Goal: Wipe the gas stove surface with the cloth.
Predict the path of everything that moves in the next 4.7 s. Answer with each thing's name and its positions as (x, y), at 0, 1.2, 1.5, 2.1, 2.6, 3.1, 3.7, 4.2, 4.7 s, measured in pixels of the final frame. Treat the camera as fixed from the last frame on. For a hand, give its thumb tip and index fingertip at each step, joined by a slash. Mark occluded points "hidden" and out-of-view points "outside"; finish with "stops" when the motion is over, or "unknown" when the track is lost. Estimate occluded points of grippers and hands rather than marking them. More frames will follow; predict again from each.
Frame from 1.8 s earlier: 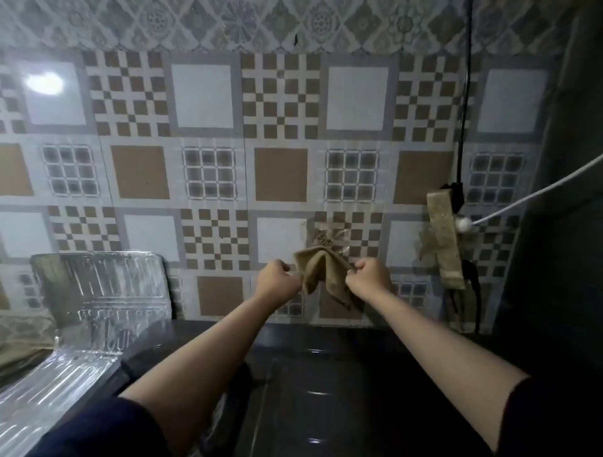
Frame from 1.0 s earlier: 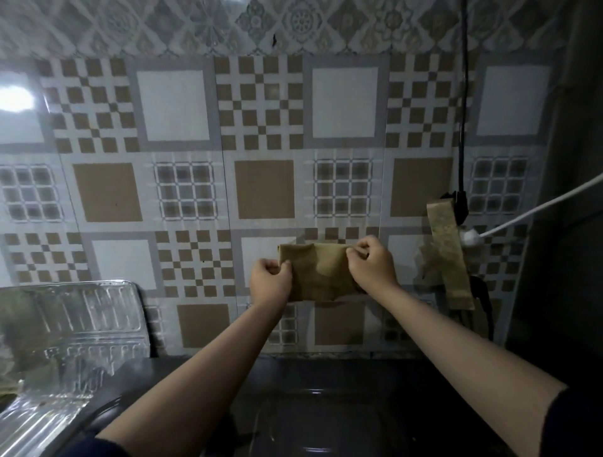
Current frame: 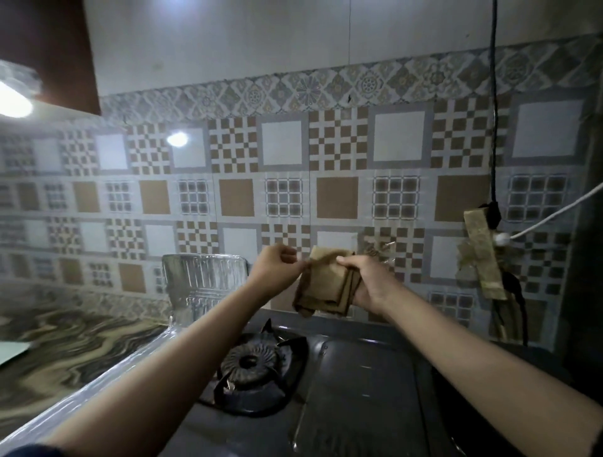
tan cleaning cloth: (327, 282) (152, 346) (144, 396) (156, 439) outside outside outside outside (348, 342)
left hand: (310, 257)/(303, 255) (155, 453)/(134, 391) (158, 455)/(130, 395) outside/(130, 399) outside/(131, 398) outside/(129, 400) (217, 438)/(181, 403) (246, 429)/(194, 419) (246, 429)/(196, 410)
right hand: (334, 261)/(322, 262) (164, 356)/(149, 345) (167, 404)/(144, 390) (193, 438)/(155, 419) (229, 451)/(175, 441) outside/(190, 448) outside outside (365, 349)/(357, 351)

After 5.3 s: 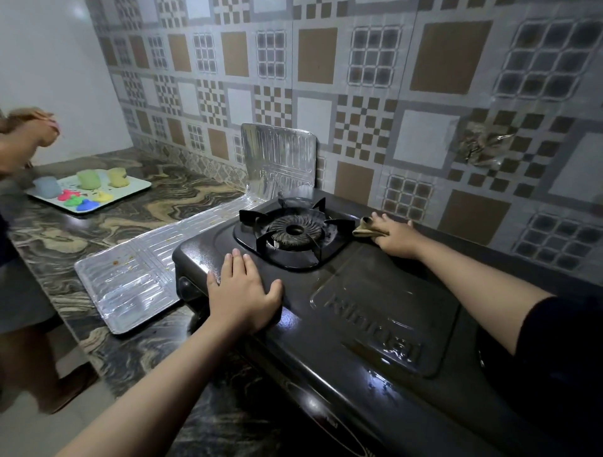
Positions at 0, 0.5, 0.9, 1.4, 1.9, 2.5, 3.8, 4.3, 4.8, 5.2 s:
tan cleaning cloth: (369, 229) (356, 246) (344, 259) (329, 274) (322, 294) (321, 335) (406, 224) (392, 235) (382, 258) (358, 302)
left hand: (277, 275)/(245, 249) (277, 276)/(245, 251) (278, 277)/(246, 251) (278, 278)/(245, 252) (279, 278)/(246, 253) (277, 278)/(244, 254) (323, 367)/(338, 272) (325, 367)/(341, 274) (332, 365)/(341, 274) (331, 365)/(340, 276)
right hand: (376, 240)/(369, 218) (364, 257)/(355, 232) (354, 270)/(343, 240) (338, 286)/(325, 254) (332, 304)/(311, 270) (332, 349)/(306, 305) (410, 237)/(399, 234) (398, 244)/(401, 223) (383, 271)/(382, 245) (362, 322)/(362, 281)

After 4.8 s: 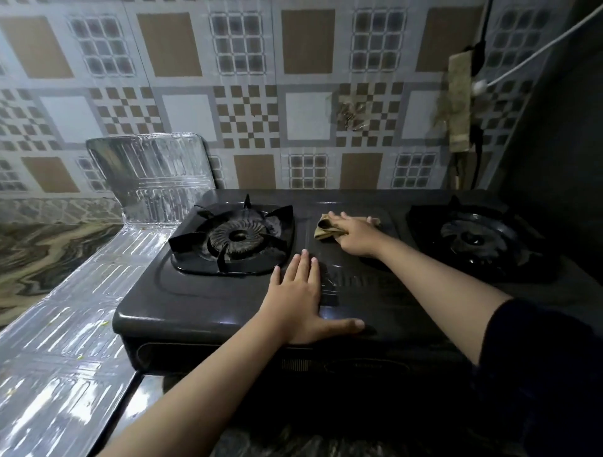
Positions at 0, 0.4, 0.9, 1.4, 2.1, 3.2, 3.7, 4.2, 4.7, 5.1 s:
tan cleaning cloth: (330, 227) (341, 268) (368, 299) (384, 257) (356, 204) (371, 245) (381, 267) (401, 300) (420, 312) (544, 264)
left hand: (361, 325)/(315, 253) (359, 326)/(313, 255) (359, 329)/(313, 255) (361, 334)/(315, 257) (371, 265)/(338, 227) (359, 254)/(335, 227) stops
right hand: (337, 236)/(324, 216) (354, 282)/(334, 250) (379, 311)/(358, 306) (379, 246)/(389, 252) (362, 208)/(354, 193) (373, 255)/(366, 230) (384, 280)/(376, 249) (432, 323)/(390, 277) (456, 325)/(413, 300) (558, 282)/(546, 278)

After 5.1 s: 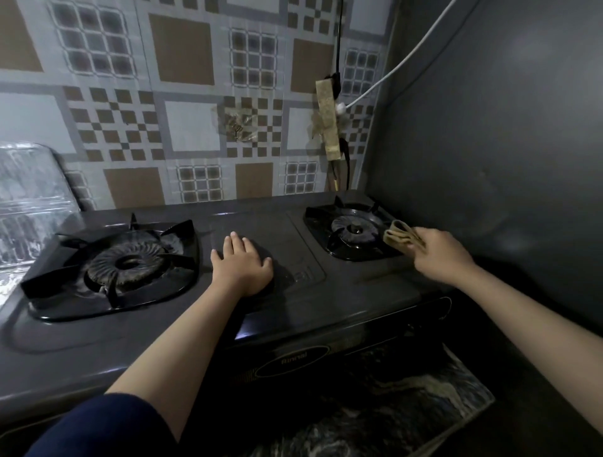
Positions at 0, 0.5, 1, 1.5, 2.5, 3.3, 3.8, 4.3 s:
tan cleaning cloth: (401, 237) (416, 249) (400, 262) (381, 270) (327, 292) (326, 208) (219, 196) (228, 216)
right hand: (411, 248)/(404, 247) (420, 256)/(427, 242) (400, 268)/(403, 251) (381, 275)/(385, 256) (328, 301)/(326, 271) (323, 204)/(324, 210) (238, 198)/(210, 192) (250, 207)/(213, 209)

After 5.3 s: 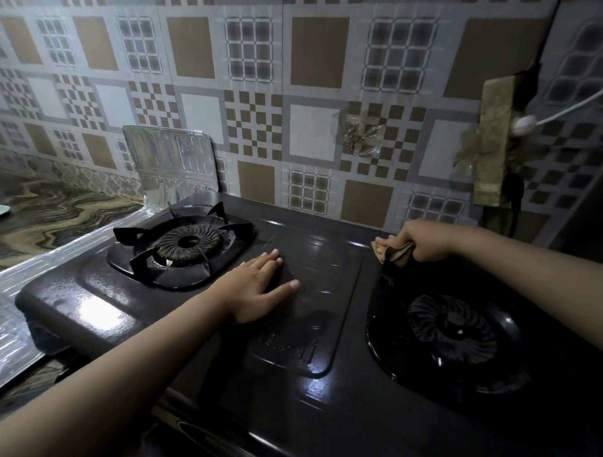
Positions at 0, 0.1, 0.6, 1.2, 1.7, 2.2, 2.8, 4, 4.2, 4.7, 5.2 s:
tan cleaning cloth: (392, 252) (391, 252) (395, 251) (435, 260) (448, 255) (434, 254) (461, 256) (496, 280) (507, 285) (539, 296) (563, 320)
left hand: (300, 288)/(281, 258) (316, 278)/(284, 258) (356, 272)/(344, 243) stops
right hand: (423, 249)/(376, 246) (422, 251)/(374, 246) (424, 249)/(377, 238) (459, 255)/(424, 261) (472, 260)/(451, 269) (451, 261)/(456, 256) (486, 269)/(476, 269) (528, 285)/(488, 289) (537, 295)/(500, 296) (560, 314)/(550, 318) (565, 339)/(573, 336)

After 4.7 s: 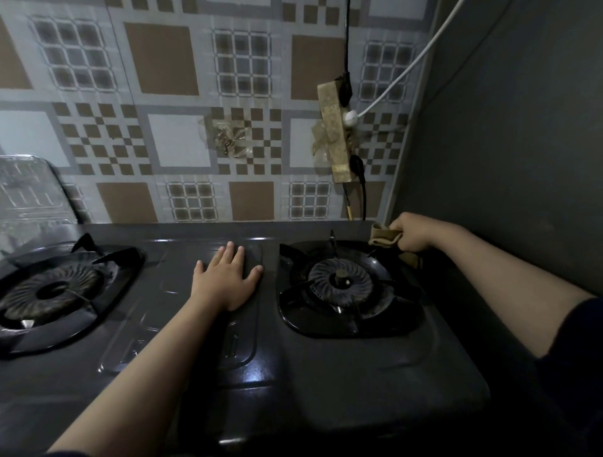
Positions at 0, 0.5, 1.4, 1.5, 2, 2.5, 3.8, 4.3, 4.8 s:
tan cleaning cloth: (388, 239) (404, 250) (424, 298) (412, 311) (378, 360) (311, 260) outside (9, 251) (25, 241)
left hand: (260, 265)/(241, 242) (261, 263)/(242, 243) (261, 266)/(242, 246) (261, 266)/(242, 245) (262, 268)/(243, 246) (257, 268)/(242, 250) outside outside outside
right hand: (402, 247)/(397, 252) (407, 263)/(410, 259) (427, 334)/(430, 324) (426, 346)/(424, 324) (402, 388)/(381, 343) (326, 257)/(310, 263) (16, 237)/(10, 247) (31, 244)/(27, 246) (54, 236)/(52, 242)

